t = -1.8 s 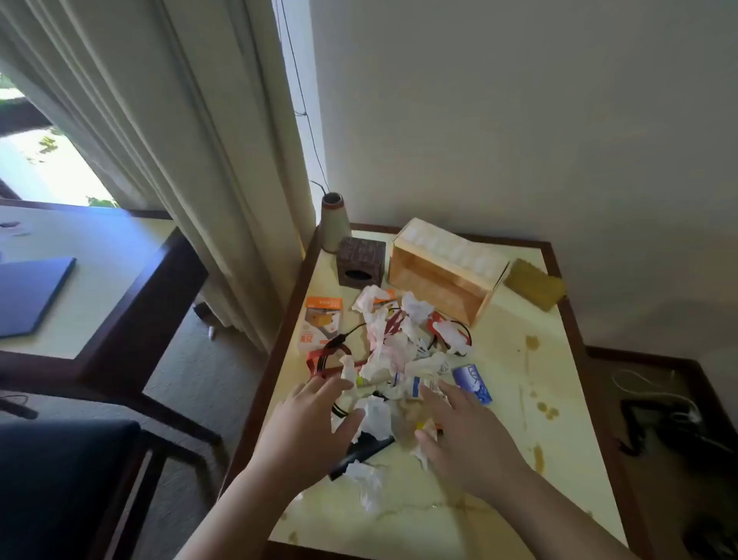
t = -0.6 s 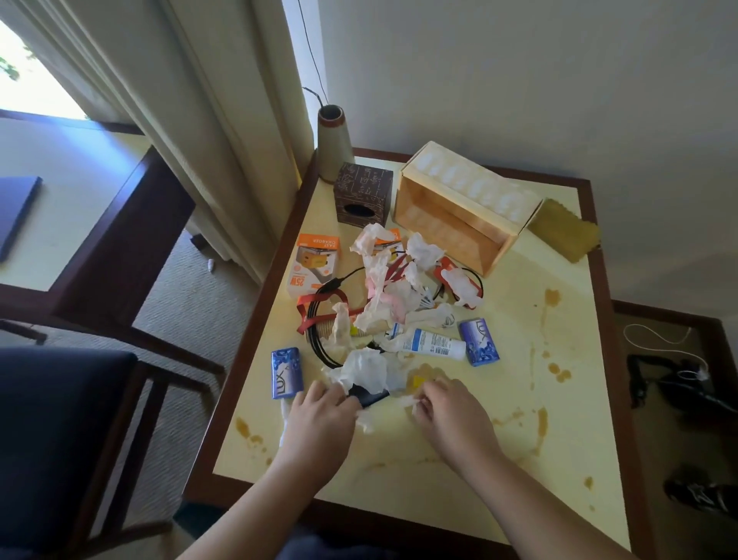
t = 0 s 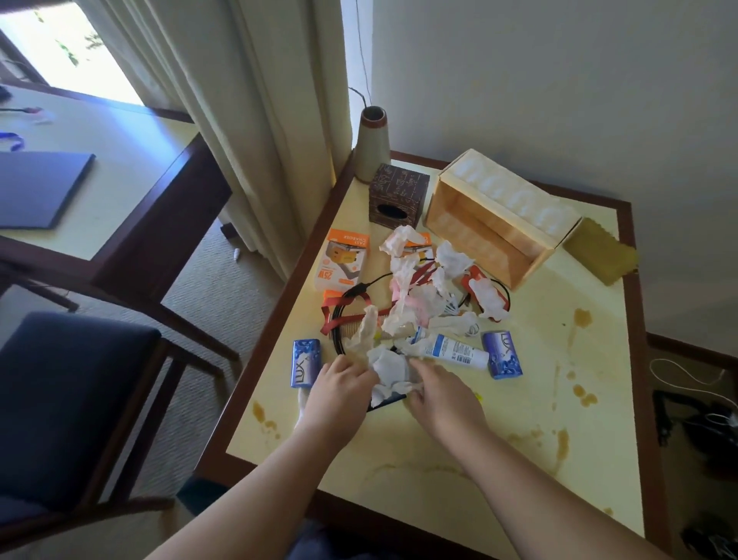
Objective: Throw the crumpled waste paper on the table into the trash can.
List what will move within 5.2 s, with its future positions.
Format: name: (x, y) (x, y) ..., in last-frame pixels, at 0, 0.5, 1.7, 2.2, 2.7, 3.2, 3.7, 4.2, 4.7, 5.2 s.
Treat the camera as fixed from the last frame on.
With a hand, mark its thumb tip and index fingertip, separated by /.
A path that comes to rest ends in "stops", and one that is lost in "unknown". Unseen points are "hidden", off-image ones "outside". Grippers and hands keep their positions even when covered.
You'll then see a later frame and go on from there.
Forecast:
large crumpled white tissue: (390, 372) (282, 411) (144, 509) hidden hidden hidden hidden hidden hidden hidden
small crumpled white tissue: (406, 388) (404, 380) (188, 491) hidden hidden hidden hidden hidden hidden hidden
thin white tissue strip: (302, 402) (302, 402) (302, 402) (302, 402) (302, 402) (302, 402) (317, 397) (329, 378) hidden hidden
twisted white tissue: (366, 329) (366, 329) (366, 329) (366, 329) (366, 329) (366, 329) (367, 321) (365, 345) (409, 380) (416, 353)
long crumpled white tissue: (402, 277) (402, 277) (402, 277) (402, 277) (402, 277) (402, 277) (402, 277) (402, 277) (402, 277) (396, 313)
left hand: (361, 400)/(368, 393) (275, 445)/(273, 438) (153, 517)/(154, 518) (177, 514)/(182, 507) (105, 538)/(111, 532) (289, 418)/(290, 399) (310, 391)/(310, 386) (326, 377)/(325, 376) (397, 326)/(396, 323) (384, 325)/(385, 325)
right hand: (414, 384)/(410, 353) (415, 382)/(415, 386) (191, 499)/(188, 499) (178, 519)/(176, 503) (162, 490)/(153, 464) (354, 409)/(354, 384) (364, 348)/(356, 321) (369, 356)/(364, 351) (416, 388)/(414, 378) (426, 362)/(422, 335)

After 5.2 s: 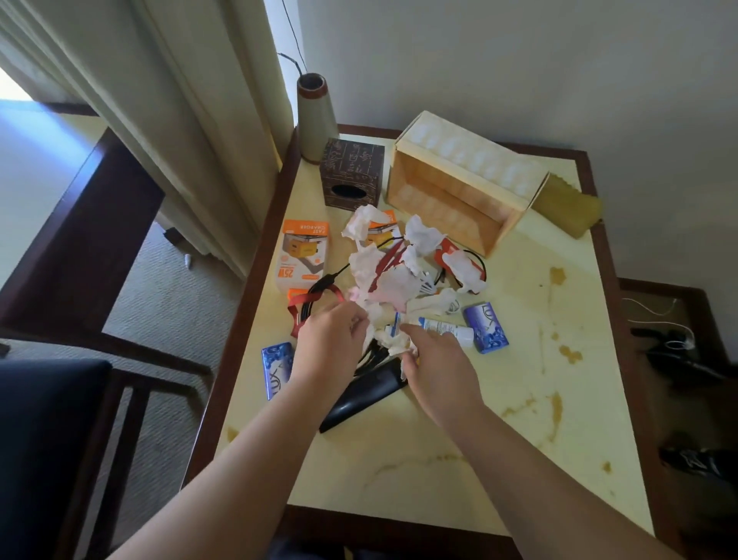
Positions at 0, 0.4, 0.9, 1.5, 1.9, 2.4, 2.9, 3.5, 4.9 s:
twisted white tissue: (399, 343) (394, 337) (287, 379) outside (162, 535) hidden hidden hidden hidden
long crumpled white tissue: (371, 303) (333, 339) (240, 406) outside outside (192, 525) hidden hidden hidden
left hand: (361, 320)/(362, 320) (320, 384)/(319, 381) (221, 448)/(211, 425) outside outside (181, 537)/(180, 529) outside (360, 366)/(360, 369) (399, 304)/(406, 293)
right hand: (411, 352)/(402, 323) (407, 347)/(403, 347) (301, 396)/(295, 381) outside outside (215, 549)/(196, 524) outside/(113, 556) (436, 347)/(429, 324) (459, 316)/(445, 306)

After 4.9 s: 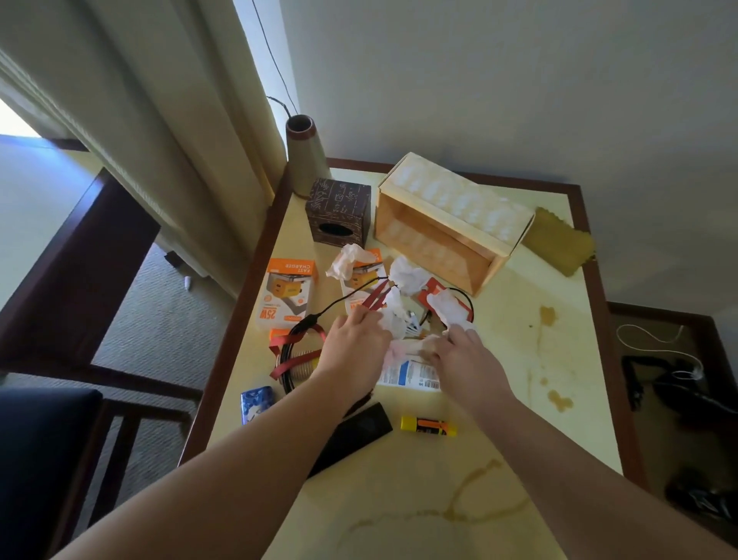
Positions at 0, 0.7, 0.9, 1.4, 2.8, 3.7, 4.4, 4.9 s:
crumpled pink-white tissue: (392, 326) (399, 340) (397, 337) (381, 356) outside outside hidden hidden
crumpled white tissue piece: (450, 308) (450, 309) (451, 310) (445, 322) outside outside hidden hidden
left hand: (380, 349)/(388, 337) (375, 342)/(386, 335) (370, 337)/(381, 335) (363, 358)/(368, 353) outside outside (184, 453)/(186, 454) (317, 332)/(319, 330)
right hand: (442, 361)/(428, 349) (430, 351)/(423, 342) (429, 352)/(423, 348) (464, 337)/(458, 334) outside outside (303, 425)/(302, 400) (396, 321)/(400, 297)

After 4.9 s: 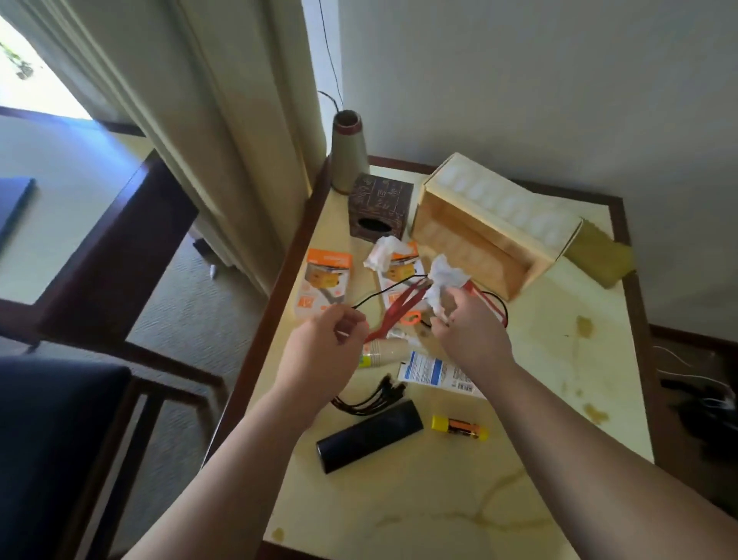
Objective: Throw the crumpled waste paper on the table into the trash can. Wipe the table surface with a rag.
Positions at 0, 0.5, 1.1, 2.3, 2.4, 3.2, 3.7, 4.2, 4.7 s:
crumpled white tissue ball: (385, 253) (392, 251) (389, 260) (198, 452) (146, 496) (174, 537) hidden hidden hidden
crumpled white tissue wad: (443, 281) (447, 283) (444, 280) (260, 454) (203, 486) (193, 537) hidden hidden hidden
left hand: (363, 322)/(365, 320) (387, 259)/(383, 231) (365, 256)/(374, 250) (159, 496)/(154, 493) (100, 551)/(92, 552) (152, 554)/(154, 557) outside (229, 482)/(226, 482) (311, 408)/(278, 379)
right hand: (436, 319)/(440, 296) (452, 305)/(451, 319) (454, 298)/(447, 285) (259, 495)/(255, 474) (200, 531)/(190, 514) (195, 553)/(195, 555) outside (337, 496)/(330, 451) (398, 442)/(375, 409)

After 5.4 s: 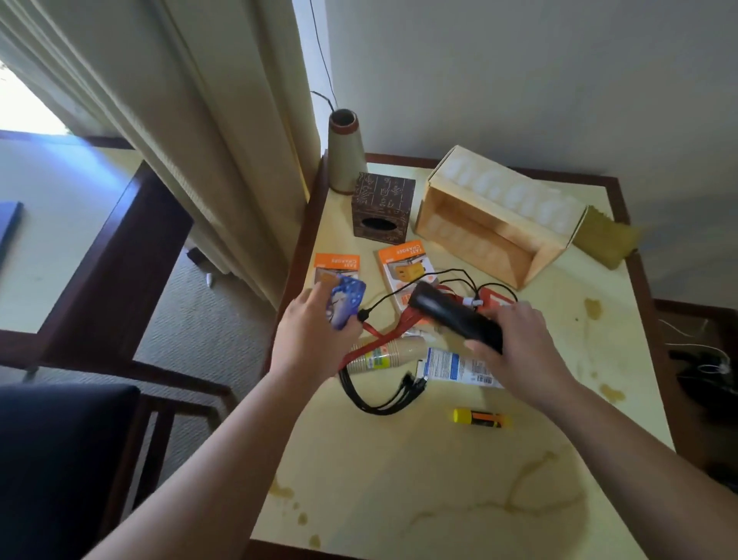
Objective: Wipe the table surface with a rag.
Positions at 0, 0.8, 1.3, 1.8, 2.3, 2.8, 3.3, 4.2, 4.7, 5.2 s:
blue Lux soap bar: (346, 300) (352, 270) (348, 276) stops
black rectangular power bank: (457, 316) (468, 285) (466, 279) stops
coiled black cable: (371, 402) (371, 402) (364, 365) (364, 369) (370, 379) stops
yellow glue stick: (480, 418) (480, 418) (480, 418) (472, 418) (484, 374) (492, 375) stops
white and blue tube: (458, 368) (458, 368) (457, 360) (462, 352) stops
olive-yellow rag: (605, 238) (605, 238) (605, 238) (605, 238) (605, 238) (599, 232) (600, 274) (614, 391) (475, 455) (309, 404)
left hand: (357, 315)/(336, 280) (378, 307)/(369, 279) (374, 411)/(387, 394) (408, 401)/(406, 392) (456, 425)/(443, 395) (470, 422)/(450, 393) (471, 418)/(447, 389) (434, 459)/(417, 420) (332, 483)/(322, 448) outside/(221, 508)
right hand: (469, 342)/(478, 315) (473, 316)/(483, 295) (481, 373)/(476, 347) (479, 406)/(482, 374) (504, 386)/(494, 370) (583, 272)/(588, 251) (583, 286)/(581, 271) (609, 381)/(619, 355) (452, 449)/(479, 418) (273, 422)/(280, 377)

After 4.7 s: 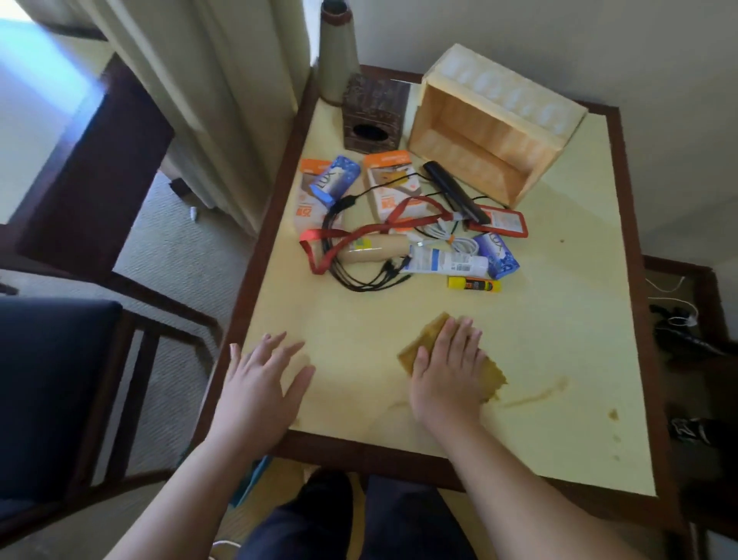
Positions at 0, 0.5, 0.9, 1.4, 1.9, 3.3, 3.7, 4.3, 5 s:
olive-yellow rag: (451, 360) (280, 311) (259, 328) (315, 351) (379, 404) (565, 357) (613, 302) (557, 352) (548, 355)
left hand: (312, 364)/(303, 338) (228, 428)/(203, 385) (190, 412)/(184, 379) (213, 384)/(210, 362) (311, 363)/(317, 343) (402, 342)/(387, 316) stops
right hand: (429, 348)/(458, 323) (255, 316)/(264, 277) (239, 341)/(231, 300) (292, 356)/(290, 316) (356, 415)/(345, 373) (538, 353)/(541, 319) (590, 291)/(598, 263) (536, 354)/(533, 323) (526, 350)/(534, 324)

